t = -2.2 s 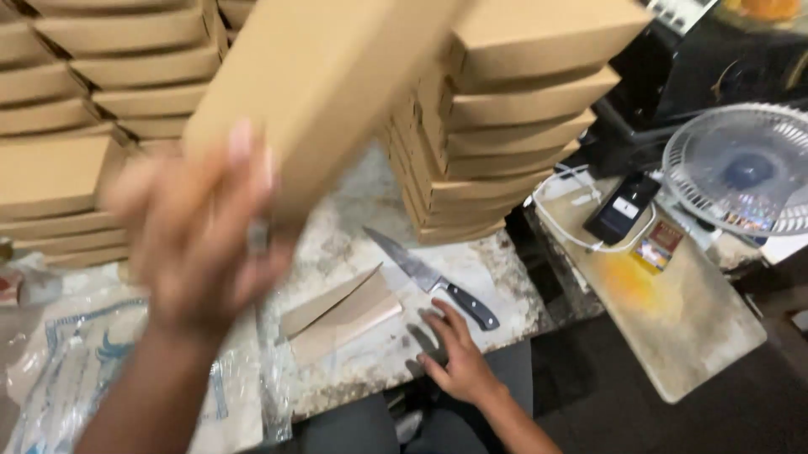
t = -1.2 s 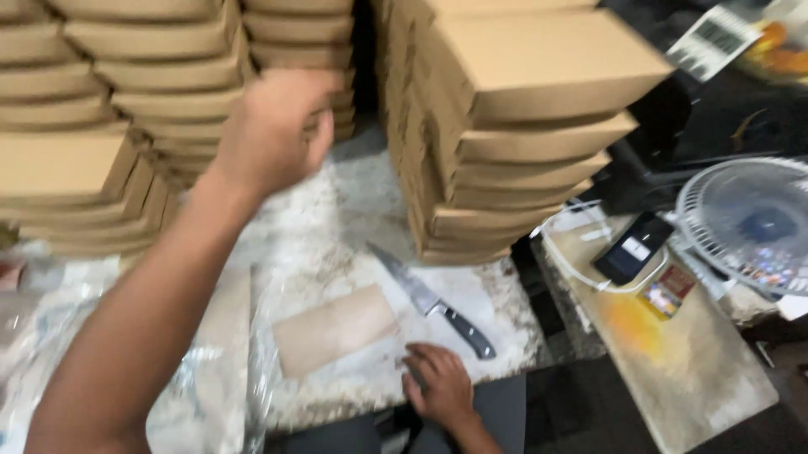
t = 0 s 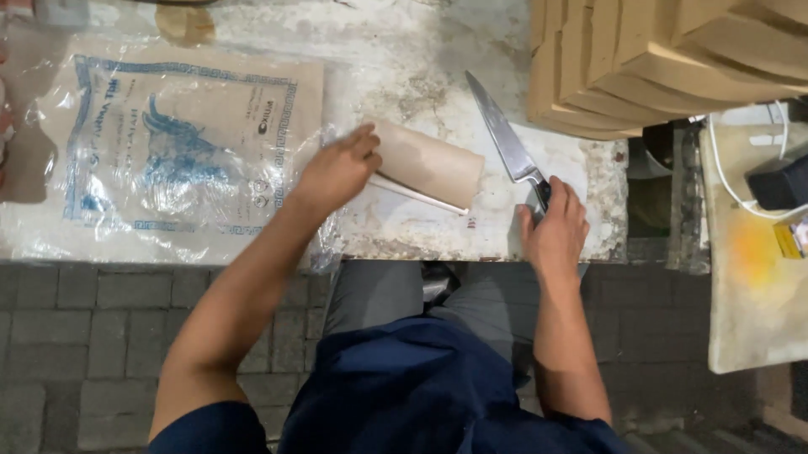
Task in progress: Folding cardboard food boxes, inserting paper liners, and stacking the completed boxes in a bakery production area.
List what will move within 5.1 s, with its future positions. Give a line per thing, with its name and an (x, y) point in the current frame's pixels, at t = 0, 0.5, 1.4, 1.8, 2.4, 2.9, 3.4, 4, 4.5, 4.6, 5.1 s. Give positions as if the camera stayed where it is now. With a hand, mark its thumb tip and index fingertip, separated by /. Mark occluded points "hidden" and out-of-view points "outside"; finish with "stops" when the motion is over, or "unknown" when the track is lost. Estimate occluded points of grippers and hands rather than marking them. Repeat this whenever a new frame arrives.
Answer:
black-handled kitchen knife: (520, 161) (553, 260) (463, 267) (459, 258) (468, 245) (502, 267) (506, 244) (543, 235) (489, 182) (484, 178) (520, 176)
folded brown liner paper: (423, 166) (424, 161) (445, 169) (458, 173) (466, 160) (484, 195) (484, 205) (467, 201) (459, 257) stops
left hand: (371, 163)/(375, 164) (367, 100)/(386, 112) (478, 212)/(451, 158) (471, 209)/(464, 159) (468, 194)/(468, 155) (481, 226)/(478, 181) (476, 224)/(478, 181) (468, 205)/(467, 160) (280, 5)/outside outside outside
right hand: (523, 211)/(552, 181) (545, 306)/(534, 299) (458, 305)/(459, 308) (440, 290)/(445, 297) (444, 279)/(436, 286) (470, 314)/(470, 330) (466, 289)/(460, 303) (525, 318)/(516, 312) (518, 221)/(526, 192) (516, 215)/(524, 187) (485, 252)/(508, 216)

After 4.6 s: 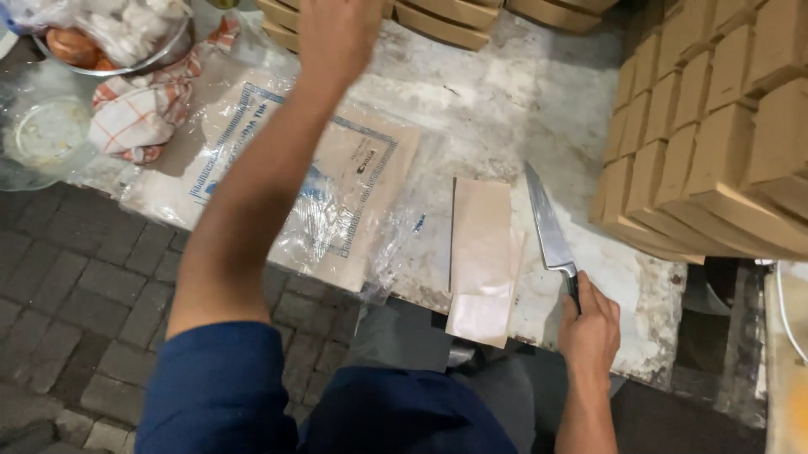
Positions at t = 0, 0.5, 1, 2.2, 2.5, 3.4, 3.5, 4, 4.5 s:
brown cardboard food box: hidden outside (558, 283) (419, 179) (457, 194) (490, 211) (493, 203) (493, 203) (492, 222)
black-handled kitchen knife: (555, 248) (588, 226) stops
glossy brown paper liner: hidden hidden hidden (498, 255) (518, 268) (576, 297) (559, 281) (493, 245) (490, 260)
left hand: (342, 9)/outside (378, 2)/outside (563, 311)/(557, 267) (472, 100)/(459, 101) (515, 124)/(508, 128) (546, 182)/(545, 188) (513, 198)/(515, 202) (446, 225)/(447, 191) (453, 248)/(456, 227)
right hand: (569, 300)/(582, 275) (534, 323)/(564, 295) (530, 305)/(628, 262) (471, 296)/(491, 270) (524, 292)/(517, 284) (628, 323)/(652, 332) (608, 310)/(632, 307) (568, 250)/(544, 248) (545, 260)/(533, 263)

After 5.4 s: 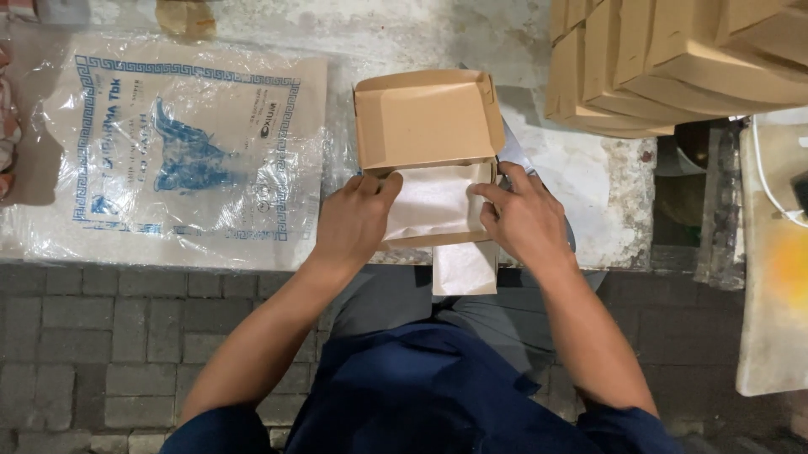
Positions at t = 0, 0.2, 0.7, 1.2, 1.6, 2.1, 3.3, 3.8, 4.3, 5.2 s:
brown cardboard food box: (427, 160) (427, 161) (424, 162) (424, 162) (425, 167) (424, 169) (466, 221) (479, 194) (482, 206) hidden
left hand: (385, 194)/(391, 184) (382, 198)/(382, 206) (369, 202)/(365, 203) (368, 221)/(364, 215) (381, 219)/(371, 214) (375, 226)/(364, 221) (399, 273)/(422, 226) (443, 251)/(426, 235) (477, 290)/(449, 209) unknown
right hand: (489, 210)/(478, 196) (490, 210)/(477, 192) (488, 219)/(476, 179) (485, 227)/(478, 183) (480, 227)/(477, 177) (477, 230)/(483, 197) (504, 206)/(528, 177) (461, 250)/(479, 230) (508, 311)/(517, 205) unknown

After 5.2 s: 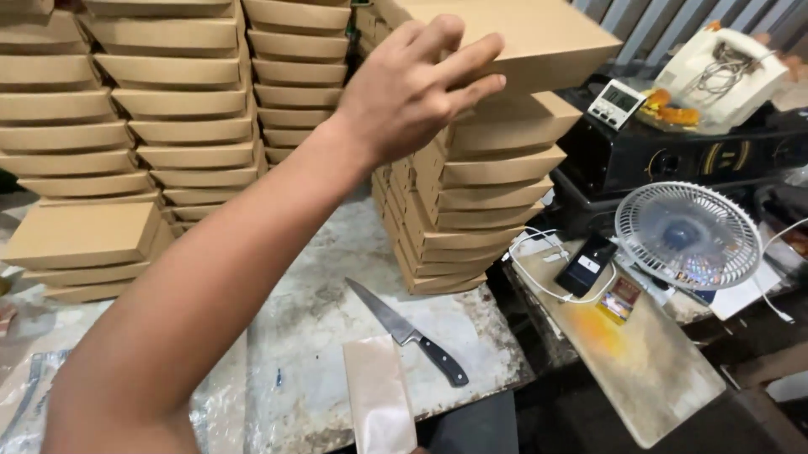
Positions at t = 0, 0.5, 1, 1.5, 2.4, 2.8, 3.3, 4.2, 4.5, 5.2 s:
brown cardboard food box: (505, 44) (497, 61) hidden hidden hidden hidden hidden hidden hidden hidden
brown cardboard food box: (86, 235) (86, 235) (86, 235) (74, 234) (334, 330) (373, 395) (349, 362) (300, 296) stops
black-handled kitchen knife: (407, 332) (407, 332) (407, 332) (407, 332) (407, 332) (407, 332) (407, 332) (401, 334) (453, 392) (469, 441)
folded brown liner paper: (379, 397) (379, 397) (372, 394) (373, 395) (359, 395) (359, 395) (363, 390) (367, 383) (354, 370) (372, 373)
left hand: (475, 81)/(502, 79) (456, 91)/(486, 77) unknown

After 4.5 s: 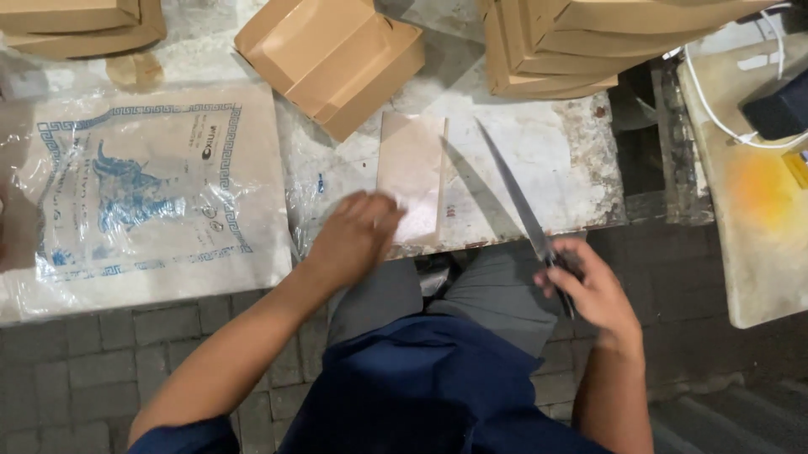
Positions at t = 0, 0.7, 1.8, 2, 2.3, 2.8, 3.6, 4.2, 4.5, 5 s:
black-handled kitchen knife: (530, 227) (531, 277) (509, 282) (481, 269) (462, 264) (466, 268) (484, 269) (485, 270) (483, 267) (522, 245)
folded brown liner paper: (410, 179) (434, 184) (437, 205) (444, 195) (444, 193) (444, 187) (448, 181) (451, 209) stops
left hand: (403, 233)/(399, 211) (417, 206)/(425, 166) (443, 236)/(463, 217) (460, 221)/(462, 211) (482, 213)/(460, 158) (482, 229)/(475, 168) (482, 229)/(473, 162) (479, 254)/(480, 191) (472, 223)/(472, 170) (471, 222)/(471, 169)
right hand: (545, 272)/(545, 248) (555, 324)/(549, 293) (521, 325)/(534, 297) (488, 319)/(502, 287) (455, 294)/(452, 287) (461, 286)/(454, 281) (481, 299)/(473, 296) (478, 304)/(471, 303) (469, 290)/(462, 294) (503, 285)/(497, 276)

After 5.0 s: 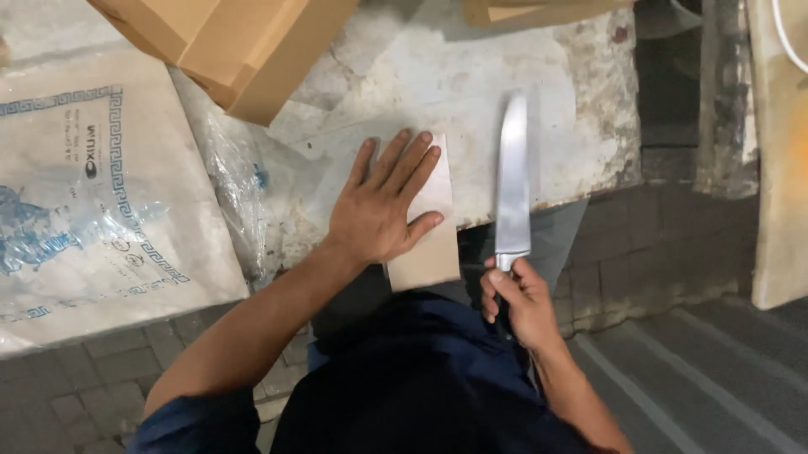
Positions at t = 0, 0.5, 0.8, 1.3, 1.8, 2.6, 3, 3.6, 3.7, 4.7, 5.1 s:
brown cardboard food box: (230, 44) (230, 44) (230, 44) (230, 44) (228, 44) (302, 162) (303, 156) (312, 151) stops
black-handled kitchen knife: (511, 221) (507, 138) (498, 97) (491, 126) (502, 127) stops
folded brown liner paper: (417, 214) (386, 279) stops
glossy brown paper liner: hidden (395, 160) (377, 165) (331, 181) (174, 298) (341, 209) (332, 203) (338, 202) (339, 201) (335, 210) (334, 207)
left hand: (444, 213)/(438, 146) (412, 139)/(368, 61) (378, 143)/(334, 71) (342, 197)/(338, 144) (135, 300)/(98, 281) (315, 198)/(281, 189) (281, 227)/(247, 193) (278, 219)/(284, 230) (277, 221)/(283, 230) (287, 237)/(271, 213) (264, 232)/(261, 209)
right hand: (489, 273)/(483, 261) (552, 204)/(553, 167) (541, 158)/(539, 118) (453, 161)/(463, 104) (357, 123)/(355, 127) (377, 219)/(399, 199) (397, 203)/(390, 188) (403, 198)/(391, 176) (407, 195)/(395, 174) (390, 226)/(378, 168) (395, 219)/(385, 166)

